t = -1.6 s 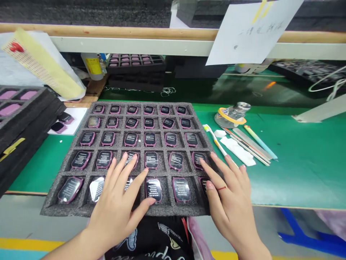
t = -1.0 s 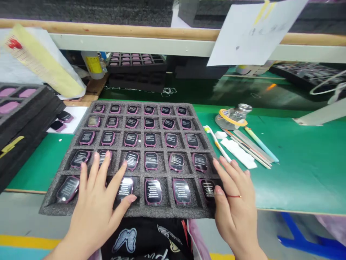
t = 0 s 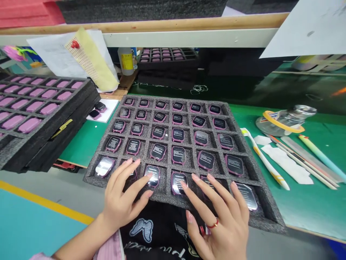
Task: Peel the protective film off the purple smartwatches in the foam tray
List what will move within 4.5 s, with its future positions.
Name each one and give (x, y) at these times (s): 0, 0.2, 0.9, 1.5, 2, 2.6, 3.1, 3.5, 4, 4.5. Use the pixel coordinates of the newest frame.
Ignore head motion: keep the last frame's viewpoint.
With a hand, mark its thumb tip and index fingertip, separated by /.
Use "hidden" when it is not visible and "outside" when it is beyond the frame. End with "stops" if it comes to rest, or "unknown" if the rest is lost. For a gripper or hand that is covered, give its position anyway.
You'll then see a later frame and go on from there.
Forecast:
left hand: (145, 186)/(149, 175) (143, 189)/(149, 181) (146, 198)/(153, 185) (203, 215)/(210, 194) (203, 217)/(211, 198) (172, 212)/(188, 208) (152, 207)/(167, 211) (112, 178)/(106, 165) (111, 185)/(105, 170) (109, 186)/(99, 168)
right hand: (191, 207)/(183, 188) (192, 209)/(182, 189) (228, 217)/(229, 200) (263, 221)/(259, 203) (260, 221)/(267, 199) (233, 209)/(222, 191) (241, 210)/(238, 190) (227, 187)/(226, 168) (137, 196)/(130, 177) (140, 191)/(137, 166)

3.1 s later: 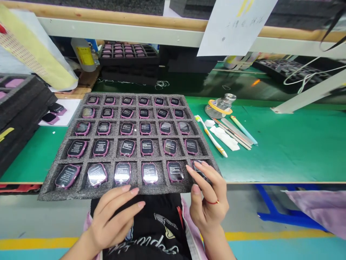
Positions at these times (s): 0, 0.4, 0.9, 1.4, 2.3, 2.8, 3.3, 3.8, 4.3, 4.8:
left hand: (126, 205)/(140, 204) (80, 188)/(66, 176) (79, 196)/(68, 182) (75, 199)/(60, 182) (79, 178)/(71, 150) (78, 159)/(75, 139) (83, 145)/(78, 130) (86, 134)/(81, 120) (89, 124)/(80, 112) (94, 113)/(85, 103)
right hand: (197, 184)/(191, 168) (186, 168)/(182, 152) (109, 200)/(99, 181) (111, 193)/(105, 169) (103, 177)/(105, 148) (109, 158)/(107, 136) (106, 147)/(105, 127) (105, 131)/(107, 115) (107, 121)/(111, 108) (103, 113)/(106, 102)

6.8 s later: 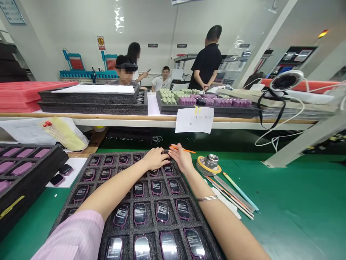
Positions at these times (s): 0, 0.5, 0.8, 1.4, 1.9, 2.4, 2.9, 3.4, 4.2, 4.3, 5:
orange stick: (184, 149) (185, 149) (183, 149) (179, 149) (175, 148) (164, 149) (164, 149) (155, 147) (151, 150) (154, 150) (153, 160)
left hand: (168, 163)/(168, 156) (167, 162)/(168, 156) (167, 161)/(167, 157) (168, 159)/(166, 153) (157, 163)/(154, 159) (154, 163)/(153, 153) (154, 162)/(148, 157) (140, 163)/(140, 158) (142, 163)/(141, 158) (143, 169)/(143, 167) (141, 179)/(141, 167)
right hand: (172, 144)/(171, 143) (173, 145)/(172, 145) (171, 147)/(171, 147) (168, 148)/(168, 147) (164, 146)/(164, 145) (156, 146)/(156, 145) (154, 149)/(154, 147) (145, 147)/(145, 147) (143, 150)/(143, 148) (144, 150)/(144, 148) (143, 160)/(143, 160)

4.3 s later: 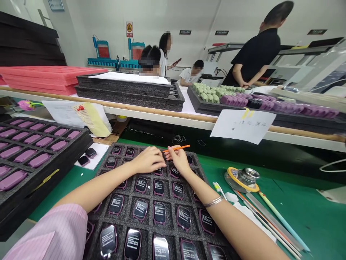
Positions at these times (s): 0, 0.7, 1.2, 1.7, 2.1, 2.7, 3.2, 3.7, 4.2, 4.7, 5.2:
orange stick: (177, 149) (176, 159) (181, 157) (200, 163) (195, 164) (194, 164) (222, 167) (212, 167) (210, 166) (228, 171) (221, 183)
left hand: (164, 166)/(163, 164) (160, 176)/(161, 163) (162, 176)/(163, 165) (179, 180)/(181, 173) (179, 180)/(179, 165) (179, 180)/(178, 164) (199, 183)/(197, 176) (194, 179)/(194, 171) (194, 179)/(194, 166) (206, 205)/(204, 194) (198, 199)/(199, 184)
right hand: (166, 146)/(165, 145) (165, 157)/(163, 157) (171, 153)/(169, 153) (186, 158)/(184, 157) (184, 160)/(182, 159) (182, 161)/(180, 160) (210, 159)/(206, 157) (201, 161)/(198, 159) (197, 162)/(195, 160) (214, 164)/(208, 164) (207, 177)/(202, 181)

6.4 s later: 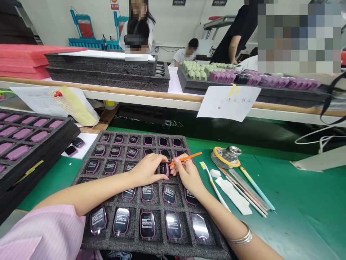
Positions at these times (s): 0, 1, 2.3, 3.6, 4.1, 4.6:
orange stick: (185, 159) (166, 159) (169, 179) (196, 186) (241, 190) (226, 188)
left hand: (169, 180)/(168, 164) (149, 178)/(149, 164) (151, 204)/(150, 183) (172, 206)/(173, 185) (202, 215)/(199, 196) (198, 205)/(195, 190)
right hand: (173, 157)/(173, 163) (153, 158)/(156, 162) (156, 180)/(159, 184) (180, 183)/(180, 189) (225, 179)/(218, 179) (207, 182)/(206, 188)

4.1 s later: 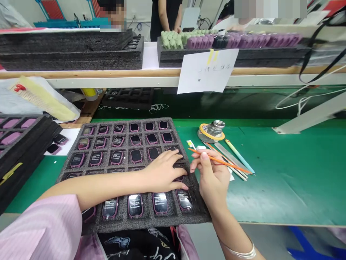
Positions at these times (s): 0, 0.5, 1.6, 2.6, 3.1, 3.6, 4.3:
orange stick: (217, 160) (205, 161) (220, 193) (193, 196) (188, 194) (165, 196) (159, 196)
left hand: (186, 189)/(184, 173) (181, 182)/(179, 168) (189, 210)/(186, 201) (164, 215)/(163, 204) (162, 220)/(155, 198) (138, 217)/(138, 208) (126, 219)/(119, 207)
right hand: (203, 153)/(198, 154) (187, 159)/(189, 164) (199, 187)/(200, 193) (174, 194)/(174, 200) (168, 192)/(171, 198) (146, 197)/(146, 201) (141, 198)/(141, 204)

